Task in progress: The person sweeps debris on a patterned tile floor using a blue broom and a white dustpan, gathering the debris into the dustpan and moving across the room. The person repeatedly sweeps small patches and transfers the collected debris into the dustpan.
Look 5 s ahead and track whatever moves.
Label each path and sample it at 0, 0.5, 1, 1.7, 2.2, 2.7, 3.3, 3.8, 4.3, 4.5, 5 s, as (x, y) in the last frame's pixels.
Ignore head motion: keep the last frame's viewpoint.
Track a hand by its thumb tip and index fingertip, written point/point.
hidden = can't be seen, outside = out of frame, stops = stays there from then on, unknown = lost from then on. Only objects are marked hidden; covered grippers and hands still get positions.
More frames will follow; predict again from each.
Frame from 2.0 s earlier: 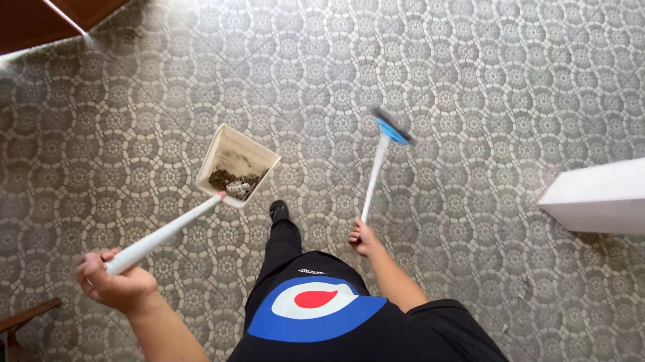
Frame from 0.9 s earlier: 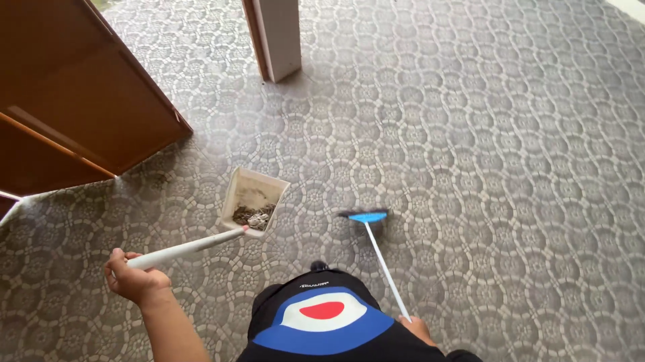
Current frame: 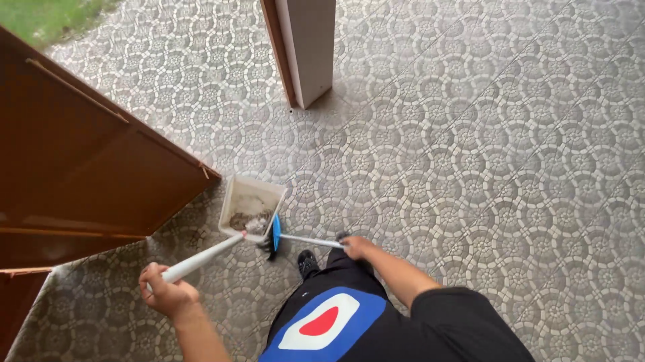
blue broom with white handle: (276, 235) (307, 143) (455, 294) (461, 324) (271, 341) (244, 269) (335, 320) (137, 226) (314, 340) outside (250, 337)
white long-handled dustpan: (251, 211) (251, 186) (297, 158) (365, 176) (368, 165) (339, 197) (331, 275) (336, 327) (420, 358) outside outside
left hand: (152, 268)/(161, 277) (112, 251)/(118, 263) (177, 169)/(178, 180) (295, 127)/(293, 132) (358, 81)/(350, 84) (364, 94)/(353, 96) (406, 195)/(396, 189) (446, 259)/(438, 248) (533, 290)/(526, 285) (560, 337)/(553, 330) outside
right hand: (345, 248)/(339, 239) (355, 200)/(351, 196) (431, 356)/(425, 357) (364, 324)/(351, 325) (174, 277)/(171, 278) (268, 225)/(265, 232) (177, 224)/(182, 230) (170, 201)/(166, 204) (321, 293)/(321, 291) (324, 314)/(320, 310) (238, 213)/(234, 210)

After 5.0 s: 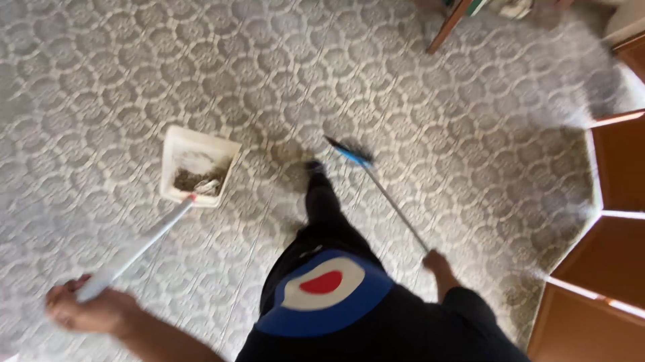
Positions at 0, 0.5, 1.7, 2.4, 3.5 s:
blue broom with white handle: (355, 158) (425, 120) outside (364, 36) outside
white long-handled dustpan: (199, 171) (208, 72) (198, 11) outside outside
left hand: (62, 294)/(70, 291) (97, 143)/(101, 145) (91, 47)/(100, 50) (43, 23)/(44, 34) outside
right hand: (427, 256)/(430, 254) (401, 156)/(399, 158) (291, 48)/(290, 48) (355, 78)/(356, 81) outside

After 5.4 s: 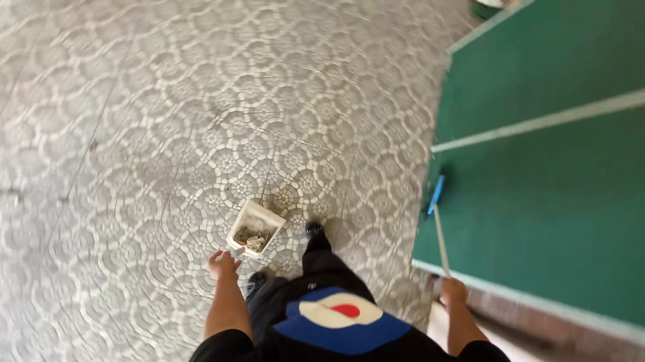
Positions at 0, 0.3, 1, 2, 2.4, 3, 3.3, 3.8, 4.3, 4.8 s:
blue broom with white handle: (436, 198) (428, 151) (253, 174) (361, 235) (267, 255) (265, 187) (326, 214) outside outside outside
white long-handled dustpan: (255, 229) (265, 223) (261, 229) outside outside outside outside outside outside outside
left hand: (227, 250)/(222, 249) (233, 255)/(225, 253) (262, 264)/(256, 254) outside outside outside outside outside outside outside
right hand: (443, 278)/(442, 283) (429, 201)/(432, 197) (342, 222)/(338, 221) (333, 257)/(335, 259) (279, 287)/(270, 287) (387, 224)/(388, 219) (383, 228)/(385, 227) (309, 317)/(315, 316) outside (258, 328)/(259, 321)

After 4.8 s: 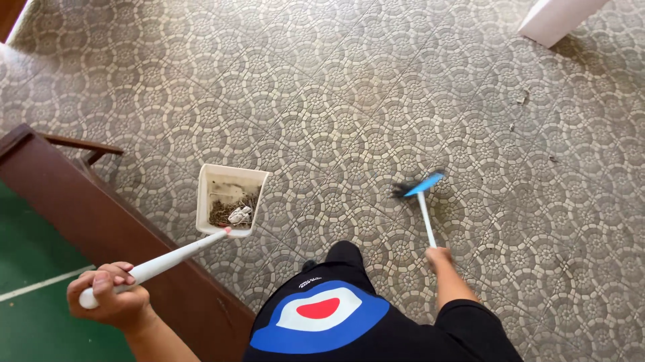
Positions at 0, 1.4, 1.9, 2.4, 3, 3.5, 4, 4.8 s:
blue broom with white handle: (421, 187) (477, 179) (482, 184) (355, 201) (370, 126) (431, 167) (325, 219) (438, 198)
white long-handled dustpan: (231, 204) (395, 117) (380, 77) outside outside (432, 21) (467, 40) outside
left hand: (101, 277)/(105, 283) (281, 109)/(281, 117) (304, 24)/(303, 23) outside outside outside outside outside
right hand: (427, 253)/(429, 255) (435, 240)/(431, 246) (412, 223)/(406, 230) (266, 193)/(259, 194) (347, 116)/(344, 120) (290, 181)/(300, 194) (339, 180)/(340, 184) (348, 175)/(350, 189)

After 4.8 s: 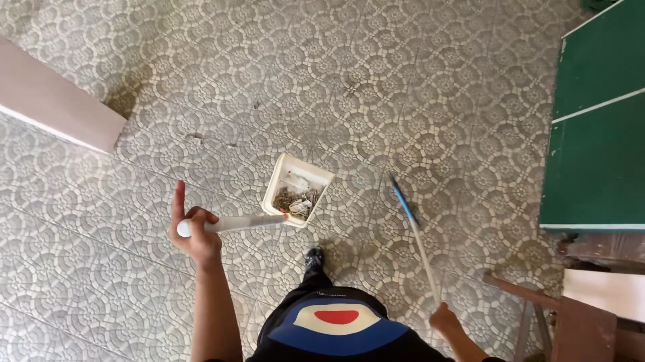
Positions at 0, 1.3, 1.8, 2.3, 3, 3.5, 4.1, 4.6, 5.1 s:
blue broom with white handle: (406, 208) (462, 252) (389, 143) (445, 147) (516, 169) (401, 94) (496, 97) (433, 37) (450, 40)
white long-handled dustpan: (296, 193) (352, 135) (405, 93) (456, 75) (467, 39) outside outside outside outside
left hand: (202, 215)/(173, 182) (260, 108)/(252, 87) (332, 67)/(329, 42) (375, 29)/(376, 1) outside/(385, 5) outside outside outside outside
right hand: (430, 315)/(435, 303) (426, 287)/(429, 293) (379, 198)/(379, 198) (465, 262)/(465, 258) (477, 193)/(470, 203) (423, 124)/(422, 129) (497, 124)/(495, 126) (430, 84)/(430, 81) (508, 113)/(503, 112)

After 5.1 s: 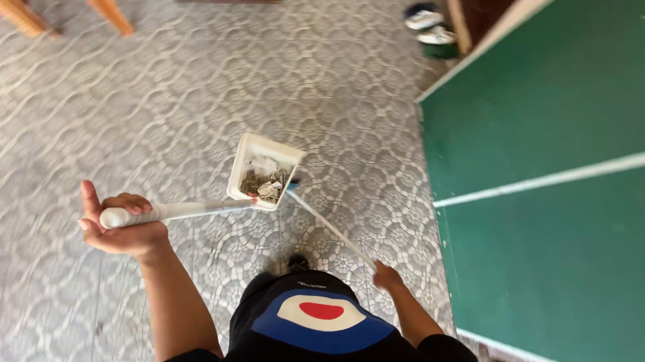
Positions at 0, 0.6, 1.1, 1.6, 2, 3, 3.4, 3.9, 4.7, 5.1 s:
blue broom with white handle: (293, 191) (422, 213) (288, 112) (366, 50) (371, 11) (286, 77) (328, 77) (238, 192) (353, 92) (333, 143)
white long-handled dustpan: (264, 175) (295, 156) (258, 25) outside outside (295, 139) (333, 190) (368, 199) (376, 172) (377, 236)
left hand: (82, 225)/(99, 191) (146, 172)/(176, 168) (169, 25)/(169, 38) outside (189, 15)/(199, 27) (372, 236)/(348, 216) (410, 255)/(404, 249) (450, 256)/(440, 252) (451, 250)/(452, 244) (478, 313)/(478, 311)
right hand: (376, 276)/(373, 263) (400, 263)/(399, 264) (320, 134)/(322, 136) (405, 102)/(410, 106) (379, 45)/(381, 48) (377, 73)/(389, 75) (331, 121)/(332, 120) (308, 153)/(308, 154) (411, 75)/(411, 76) (360, 164)/(358, 158)

